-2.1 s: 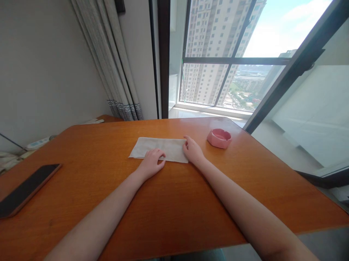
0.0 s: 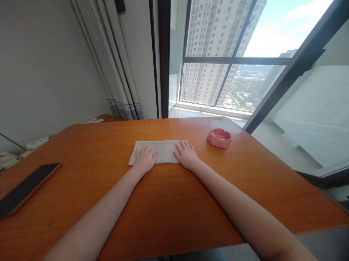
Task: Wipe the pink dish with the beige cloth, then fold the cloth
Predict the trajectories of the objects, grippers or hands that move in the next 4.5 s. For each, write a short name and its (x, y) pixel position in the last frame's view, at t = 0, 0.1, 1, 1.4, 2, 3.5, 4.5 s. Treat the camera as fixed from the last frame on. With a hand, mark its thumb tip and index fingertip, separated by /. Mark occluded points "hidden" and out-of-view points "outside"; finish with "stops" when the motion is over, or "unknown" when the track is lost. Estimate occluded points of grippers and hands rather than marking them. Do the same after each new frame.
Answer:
beige cloth: (161, 152) (161, 152) (160, 151) (154, 149) (154, 152) (226, 165) (241, 165)
left hand: (157, 152)/(157, 146) (154, 151)/(152, 146) (142, 150)/(139, 149) (128, 143)/(123, 141) (164, 158)/(167, 152) (157, 155)/(156, 147) (161, 163)/(165, 160)
right hand: (173, 152)/(176, 144) (173, 153)/(176, 144) (174, 152)/(180, 142) (177, 151)/(176, 145) (165, 158)/(165, 150) (246, 174)/(242, 175) (161, 158)/(155, 154)

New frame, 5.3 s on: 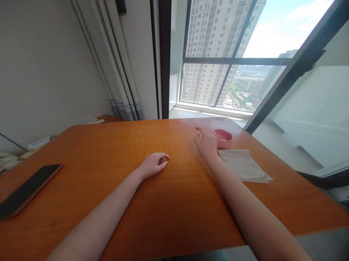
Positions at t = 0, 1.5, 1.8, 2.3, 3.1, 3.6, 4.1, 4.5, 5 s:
beige cloth: (243, 165) (243, 165) (243, 165) (243, 165) (173, 168) (170, 168) (105, 180) (96, 178) (84, 182)
pink faceted dish: (222, 138) (130, 137) (113, 141) (109, 144) stops
left hand: (166, 163)/(169, 160) (138, 144)/(133, 143) (123, 145)/(120, 143) (120, 146)/(117, 142) (166, 157)/(169, 155) (175, 176)/(175, 159) (103, 185)/(110, 168) (103, 175)/(106, 168) (171, 152)/(168, 155)
right hand: (198, 137)/(195, 130) (169, 158)/(167, 150) (170, 157)/(167, 152) (195, 143)/(193, 142) (176, 147)/(174, 146) (186, 145)/(182, 145) (185, 146)/(181, 147) (183, 146)/(180, 147) (182, 147)/(178, 146)

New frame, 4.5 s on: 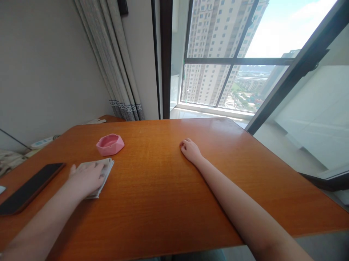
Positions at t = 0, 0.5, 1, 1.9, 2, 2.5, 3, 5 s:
beige cloth: (97, 176) (86, 180) (86, 180) (86, 180) (86, 180) (86, 180) (86, 180) hidden
pink faceted dish: (110, 144) (110, 144) (110, 144) (110, 144) (110, 144) (110, 144) (111, 144) (171, 148)
left hand: (105, 173)/(107, 167) (171, 152)/(169, 155) (171, 151)/(169, 154) (171, 153)/(169, 155) (171, 153)/(169, 155) (146, 140)/(146, 138) (121, 145)/(116, 147) unknown
right hand: (183, 146)/(180, 147) (182, 147)/(179, 146) (171, 147)/(168, 148) (172, 150)/(169, 152) (171, 150)/(169, 152) (173, 148)/(168, 148) (171, 143)/(169, 149) (177, 132)/(170, 134)

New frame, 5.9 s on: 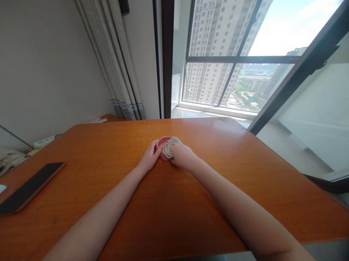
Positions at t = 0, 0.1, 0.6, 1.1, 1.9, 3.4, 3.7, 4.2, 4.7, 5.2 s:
beige cloth: (172, 146) (173, 147) (167, 145) (169, 143) (169, 144) (166, 145) (170, 144) (169, 142) (165, 145) (165, 149)
pink faceted dish: (164, 148) (165, 148) (157, 143) (157, 139) (157, 141) (155, 141) (158, 142) (157, 140) (156, 142) (156, 144)
left hand: (162, 148)/(161, 141) (162, 148)/(161, 141) (155, 145)/(151, 137) (156, 146)/(147, 135) (155, 147)/(148, 132) (154, 147)/(144, 136) (157, 146)/(147, 136) (157, 147)/(152, 141) (155, 146)/(153, 142) (153, 145)/(149, 140)
right hand: (171, 158)/(168, 153) (168, 158)/(169, 153) (166, 153)/(160, 149) (165, 150)/(162, 149) (167, 149)/(164, 149) (164, 151)/(161, 150) (168, 150)/(165, 149) (167, 148)/(164, 147) (163, 151)/(160, 151) (161, 153)/(160, 156)

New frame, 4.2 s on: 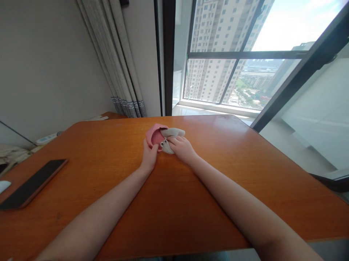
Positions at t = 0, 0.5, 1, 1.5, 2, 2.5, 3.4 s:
beige cloth: (171, 138) (167, 141) (166, 146) (167, 145) (168, 145) (165, 149) (167, 149)
right hand: (168, 145)/(165, 144) (164, 148)/(161, 148) (162, 150)/(161, 153) (163, 151)/(163, 154) (165, 149)/(165, 152) (162, 151)/(163, 153) (165, 149)/(165, 153)

